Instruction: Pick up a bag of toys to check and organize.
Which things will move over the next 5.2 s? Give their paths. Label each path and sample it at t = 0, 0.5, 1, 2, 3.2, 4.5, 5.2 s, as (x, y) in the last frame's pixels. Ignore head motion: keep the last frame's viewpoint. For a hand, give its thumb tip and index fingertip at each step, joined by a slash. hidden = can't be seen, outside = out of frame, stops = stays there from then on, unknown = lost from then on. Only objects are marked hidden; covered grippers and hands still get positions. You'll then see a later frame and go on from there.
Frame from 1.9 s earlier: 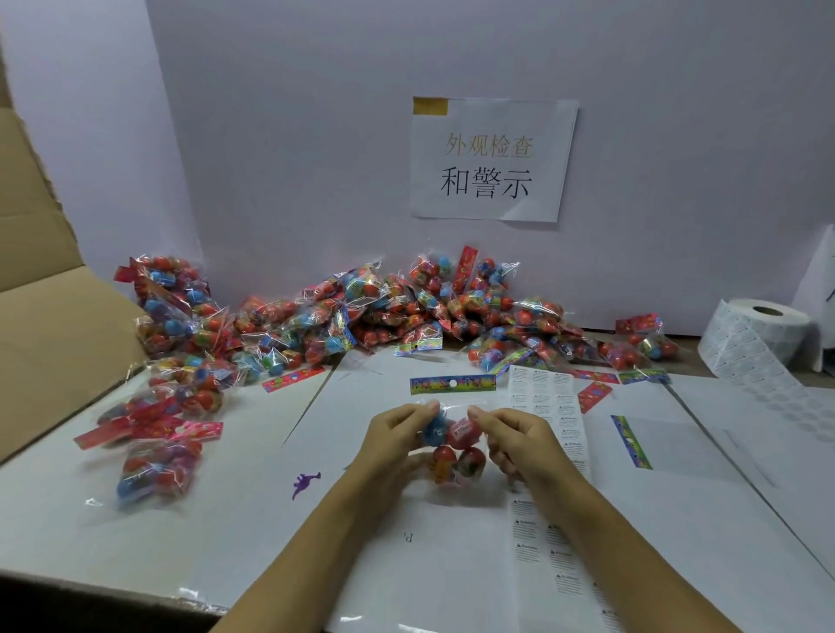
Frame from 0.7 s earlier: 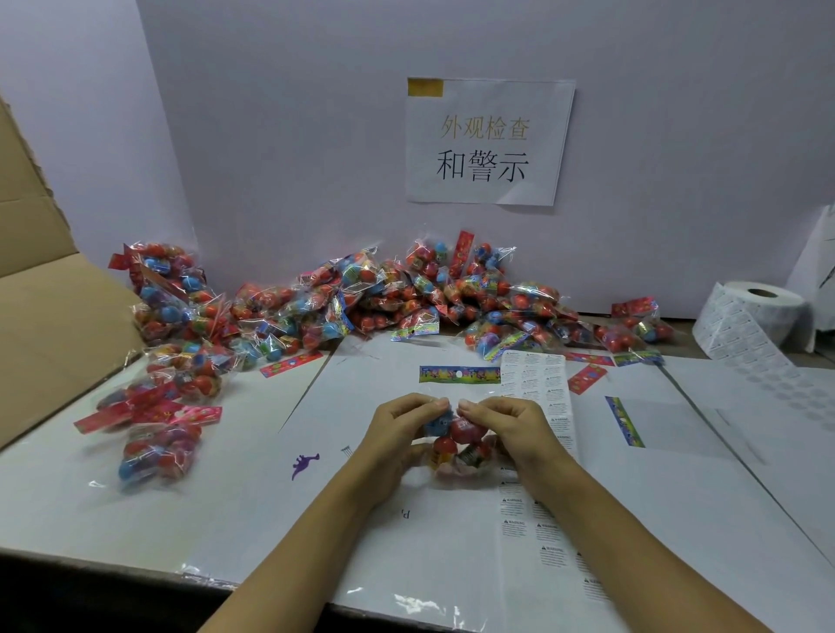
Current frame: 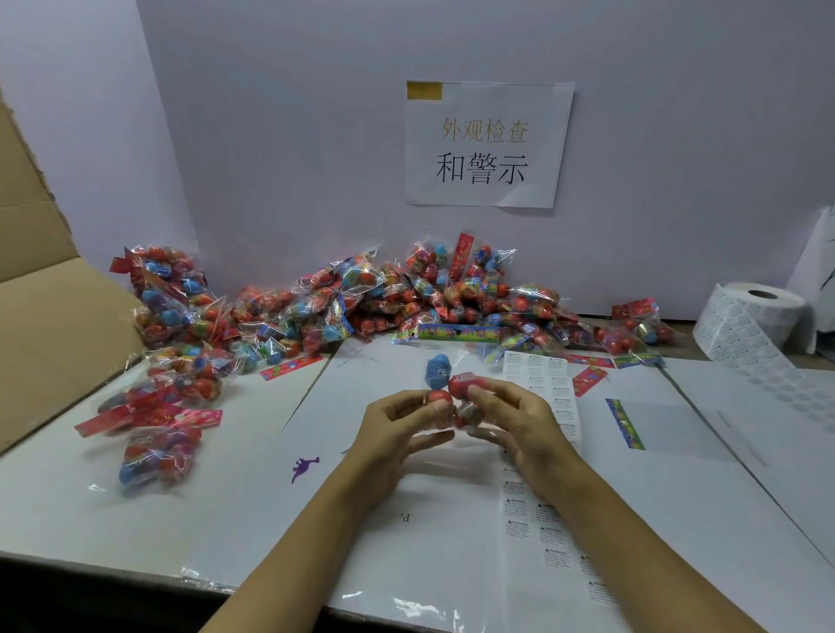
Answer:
clear bag of colorful toy eggs: (451, 384) (446, 377) (460, 389) (455, 382) (444, 385) (449, 361) (452, 382)
left hand: (451, 400)/(452, 396) (444, 395)/(444, 389) (450, 399)/(457, 384) (442, 403)/(437, 382) (438, 386)/(445, 388) (424, 390)/(443, 392) (446, 410)/(446, 404)
right hand: (467, 388)/(465, 381) (469, 395)/(467, 381) (474, 405)/(461, 402) (476, 390)/(468, 380) (446, 411)/(449, 426) (474, 384)/(445, 402) (469, 384)/(458, 402)

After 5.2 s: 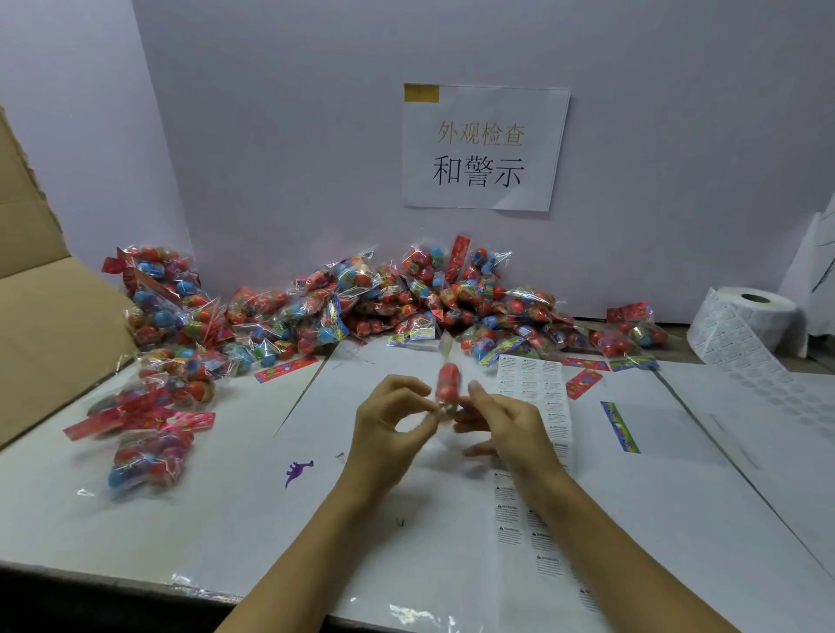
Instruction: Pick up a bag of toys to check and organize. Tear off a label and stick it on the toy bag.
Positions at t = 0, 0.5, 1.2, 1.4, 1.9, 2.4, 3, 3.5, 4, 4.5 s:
clear bag of colorful toy eggs: (449, 386) (428, 386) (405, 402) stops
long white label sheet: (540, 445) (540, 445) (540, 445) (540, 445) (535, 440) (484, 432) (482, 438) (491, 443) (538, 394) (538, 394)
left hand: (442, 413)/(442, 408) (406, 373)/(407, 372) (416, 391)/(364, 363) (503, 505)/(464, 470) (495, 461)/(489, 453) (457, 447)/(463, 427) (448, 445)/(452, 406) (455, 410)/(435, 441) (449, 400)/(460, 427) (445, 409)/(454, 425)
right hand: (465, 387)/(454, 405) (463, 406)/(448, 399) (521, 372)/(538, 363) (513, 419)/(551, 385) (559, 362)/(606, 346) (508, 377)/(514, 364) (462, 424)/(465, 430) (513, 374)/(514, 380) (464, 406)/(464, 402) (464, 404)/(461, 408)

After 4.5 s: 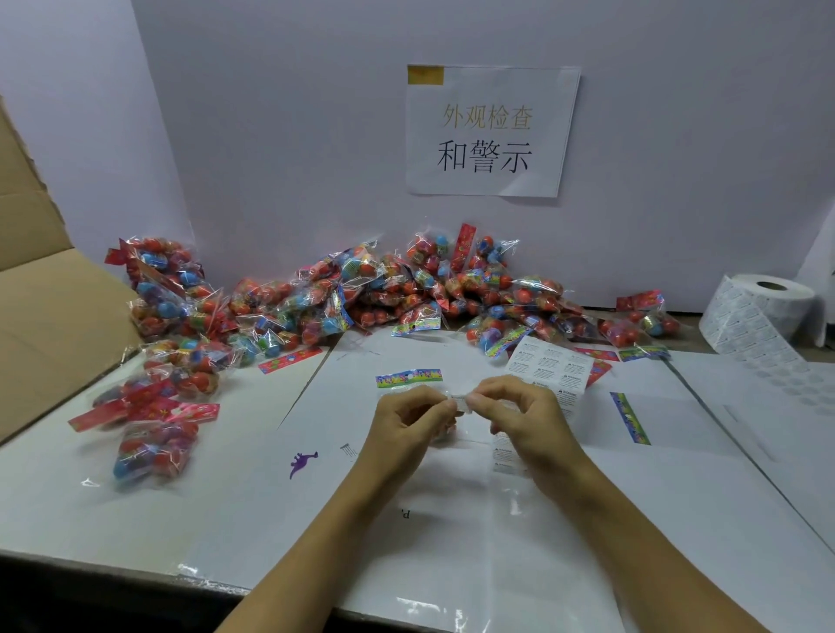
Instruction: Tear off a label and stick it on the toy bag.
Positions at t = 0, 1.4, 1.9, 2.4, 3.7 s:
clear bag of colorful toy eggs: (412, 389) (433, 378) (436, 383) (429, 378) (574, 446)
small white label sticker: (461, 403) (458, 404) (466, 409) (455, 401) (593, 465)
left hand: (450, 400)/(460, 416) (444, 385)/(430, 343) (462, 409)/(442, 351) (453, 397)/(428, 343) (531, 448)/(524, 454)
right hand: (469, 395)/(467, 399) (464, 397)/(471, 400) (475, 386)/(491, 393) (468, 388)/(462, 386) (579, 422)/(576, 425)

